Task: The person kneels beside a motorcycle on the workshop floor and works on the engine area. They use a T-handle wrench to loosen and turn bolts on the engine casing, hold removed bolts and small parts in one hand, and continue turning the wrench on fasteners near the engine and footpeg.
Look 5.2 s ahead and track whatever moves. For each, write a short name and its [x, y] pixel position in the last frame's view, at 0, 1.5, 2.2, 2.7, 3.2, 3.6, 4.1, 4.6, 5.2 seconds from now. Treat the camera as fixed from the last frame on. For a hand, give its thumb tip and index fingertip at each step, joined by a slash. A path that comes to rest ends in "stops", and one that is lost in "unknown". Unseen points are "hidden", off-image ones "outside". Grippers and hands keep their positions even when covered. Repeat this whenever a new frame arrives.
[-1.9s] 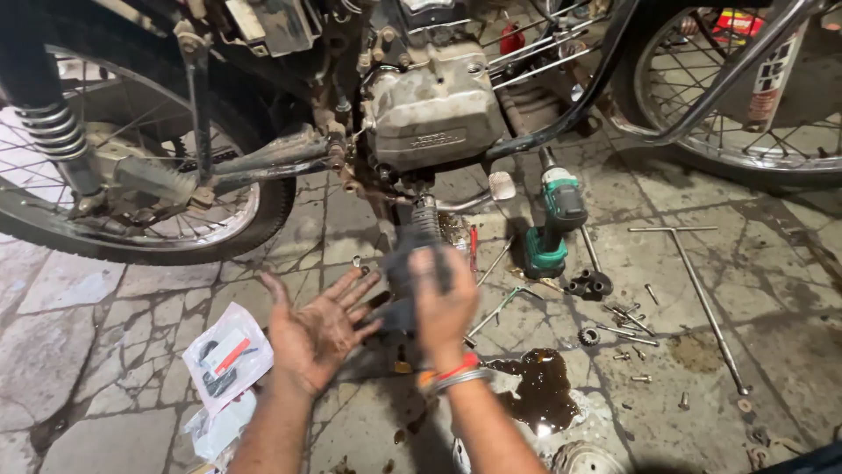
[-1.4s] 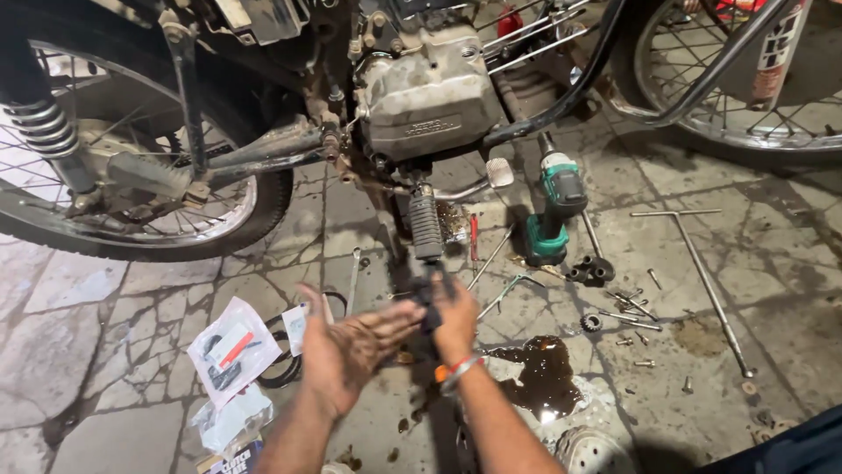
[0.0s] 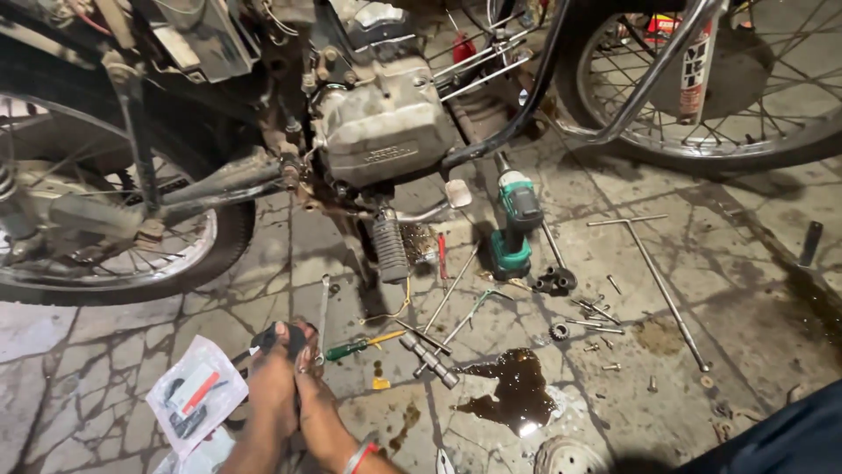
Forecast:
black cloth rag: [279, 342] hidden [318, 338] stops
left hand: [281, 327]/[305, 334] [396, 206]/[363, 215] [405, 212]/[377, 222] [407, 215]/[374, 220] [406, 214]/[369, 215] stops

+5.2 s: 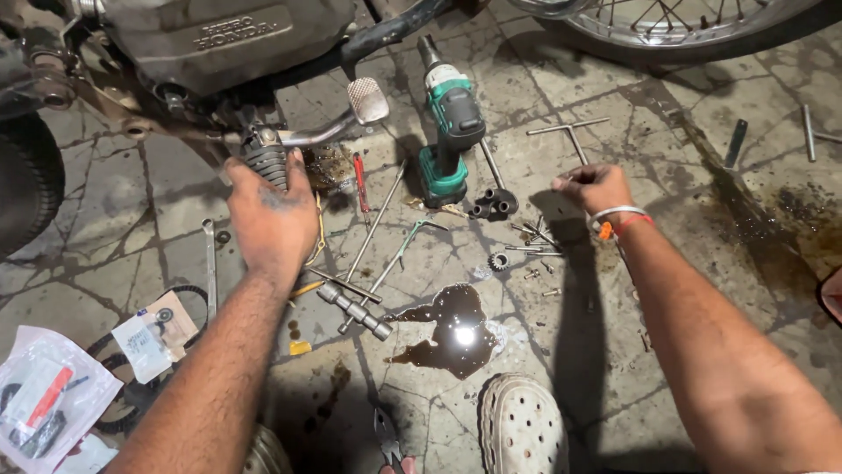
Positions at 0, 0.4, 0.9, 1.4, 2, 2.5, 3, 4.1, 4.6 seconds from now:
bunch of long steel bolts: [537, 242] [537, 242] [537, 242] [522, 241] [535, 226] [439, 263] hidden [433, 290] [455, 289]
left hand: [296, 160]/[238, 160] [295, 157]/[238, 158] [293, 154]/[234, 154] [297, 157]/[240, 158] [284, 238]/[289, 246] [399, 246]/[435, 262] [381, 253]/[396, 279] [420, 247]/[439, 274] [447, 233]/[472, 267]
right hand: [555, 191]/[559, 187] [549, 223]/[541, 215] [564, 198]/[557, 194] [537, 254]/[521, 238] [528, 241]/[531, 230] [435, 263]/[454, 260] [509, 241]/[511, 222] [544, 242]/[540, 213] [476, 284]/[473, 270]

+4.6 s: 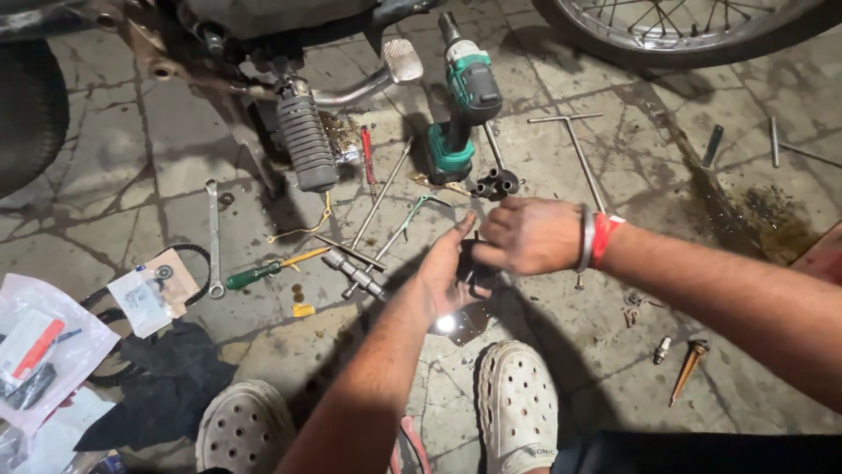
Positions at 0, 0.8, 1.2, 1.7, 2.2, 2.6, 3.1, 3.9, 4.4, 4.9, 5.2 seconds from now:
bunch of long steel bolts: [466, 267] hidden hidden [454, 262] [416, 169] [415, 185] [281, 176] hidden hidden hidden hidden
long steel bolt: hidden hidden hidden hidden [521, 104] [462, 98] outside outside outside outside outside
left hand: [466, 210]/[487, 245] [414, 200]/[458, 216] [415, 221]/[427, 252] [425, 199]/[442, 223] [390, 129]/[425, 117] [380, 127]/[405, 141] [236, 60]/[253, 123] [228, 121]/[247, 124] [227, 89]/[240, 98] [229, 87]/[241, 102] [228, 82]/[238, 104]
right hand: [498, 258]/[497, 244] [459, 244]/[452, 239] [540, 169]/[531, 159] [528, 184]/[523, 176] [530, 115]/[527, 111] [482, 116]/[485, 99] outside outside outside outside outside

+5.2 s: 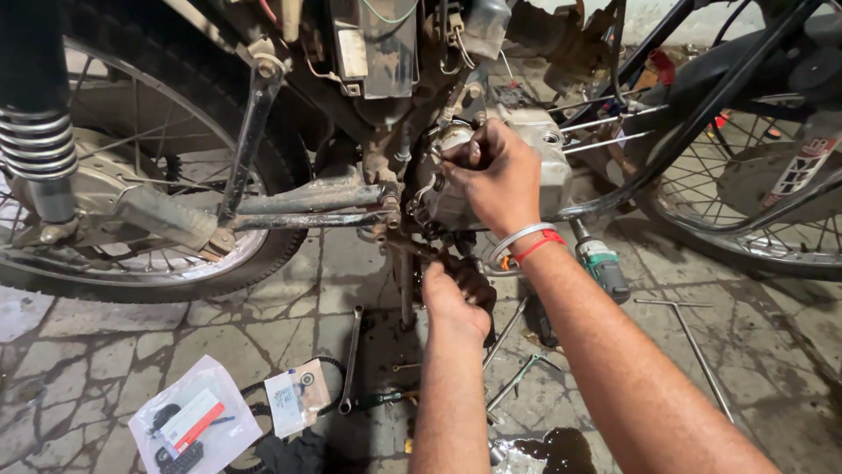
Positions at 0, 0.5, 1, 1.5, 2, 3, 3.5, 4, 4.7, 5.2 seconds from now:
bunch of long steel bolts: hidden hidden hidden [461, 279] [476, 289] [473, 302] stops
long steel bolt: hidden hidden hidden hidden [490, 286] [554, 194] [583, 222] [584, 217] [558, 220] [551, 218]
left hand: [440, 252]/[450, 271] [441, 257]/[452, 270] [446, 257]/[451, 274] [429, 252]/[463, 251] [447, 252]/[485, 256] [450, 252]/[464, 284] [457, 252]/[465, 283] stops
right hand: [446, 164]/[479, 163] [442, 165]/[472, 157] [441, 163]/[449, 143] [447, 165]/[473, 151] [512, 313]/[520, 299] [570, 211]/[579, 202] [598, 243]/[604, 237] [597, 238]/[602, 230] [569, 220]/[570, 209] [561, 217]/[564, 208]

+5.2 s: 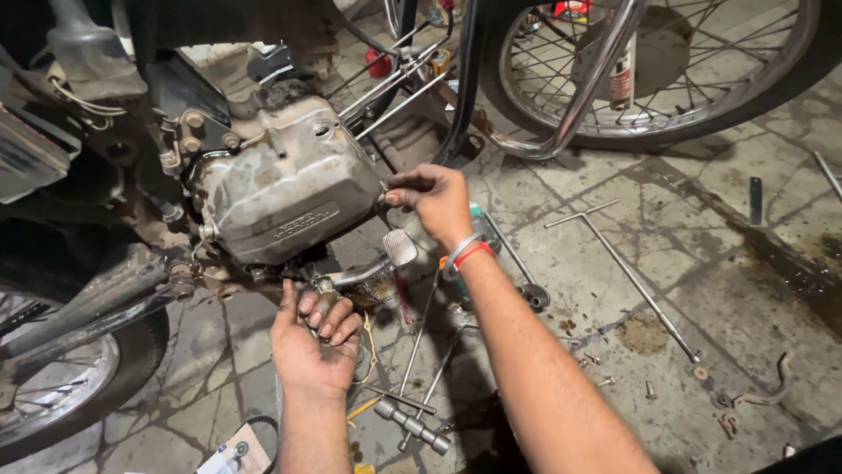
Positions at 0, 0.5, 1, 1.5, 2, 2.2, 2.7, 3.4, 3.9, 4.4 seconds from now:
bunch of long steel bolts: [320, 333] [323, 338] [321, 340] [320, 338] [321, 338] [319, 339] [320, 336] [315, 331] [303, 332] [293, 341]
long steel bolt: [383, 198] [400, 213] [391, 150] [362, 150] [362, 146] [363, 146] [354, 150] [341, 131] hidden hidden
left hand: [285, 283]/[303, 314] [287, 286]/[304, 318] [283, 289]/[303, 319] [281, 290]/[302, 320] [282, 290]/[304, 320] [282, 289]/[304, 319] [282, 288]/[302, 319] [278, 287]/[301, 314] [253, 309]/[302, 278] [244, 316]/[289, 284]
right hand: [392, 193]/[391, 182] [416, 228]/[415, 217] [417, 180]/[415, 166] [386, 168]/[380, 155] [395, 161]/[390, 149] [397, 159]/[391, 147] [359, 158]/[359, 145] [346, 130]/[353, 120] [327, 329]/[327, 308] [319, 354]/[324, 336]

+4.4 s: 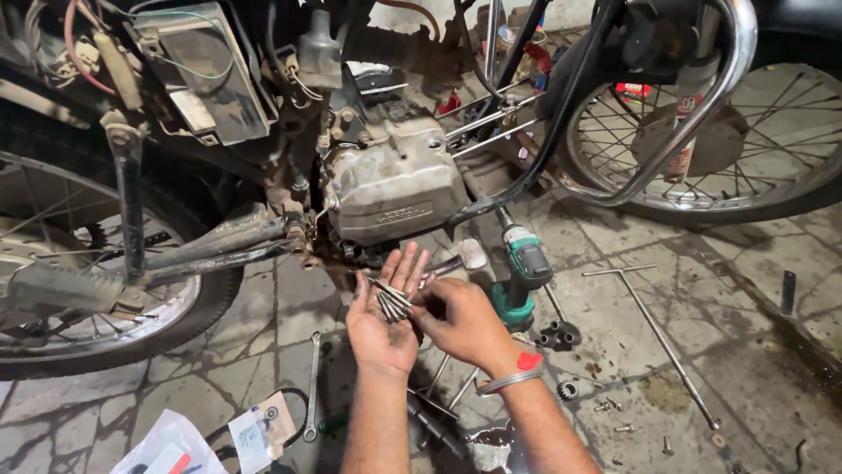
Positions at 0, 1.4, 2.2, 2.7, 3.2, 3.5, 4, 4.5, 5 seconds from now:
bunch of long steel bolts: [392, 302] [394, 298] [399, 302] [407, 301] [412, 297] [414, 296] [416, 293] [412, 290] [426, 309]
long steel bolt: [405, 304] [404, 155] [412, 153] stops
long steel bolt: hidden [387, 281] [394, 281] [493, 203] [484, 206] [484, 203] [475, 193] hidden hidden
left hand: [359, 271]/[397, 254] [358, 267]/[401, 249] [363, 267]/[414, 250] [380, 261]/[420, 249] [384, 257]/[423, 244] [385, 256]/[424, 243] [389, 256]/[426, 243] [398, 256]/[419, 240] [419, 274]/[431, 254]
right hand: [415, 315]/[420, 302] [408, 167]/[417, 161] [413, 298]/[419, 286] [505, 220]/[507, 219] [497, 222]/[499, 220] [498, 217]/[499, 216] [480, 194]/[479, 194] [491, 209]/[499, 215] [448, 312]/[451, 298]

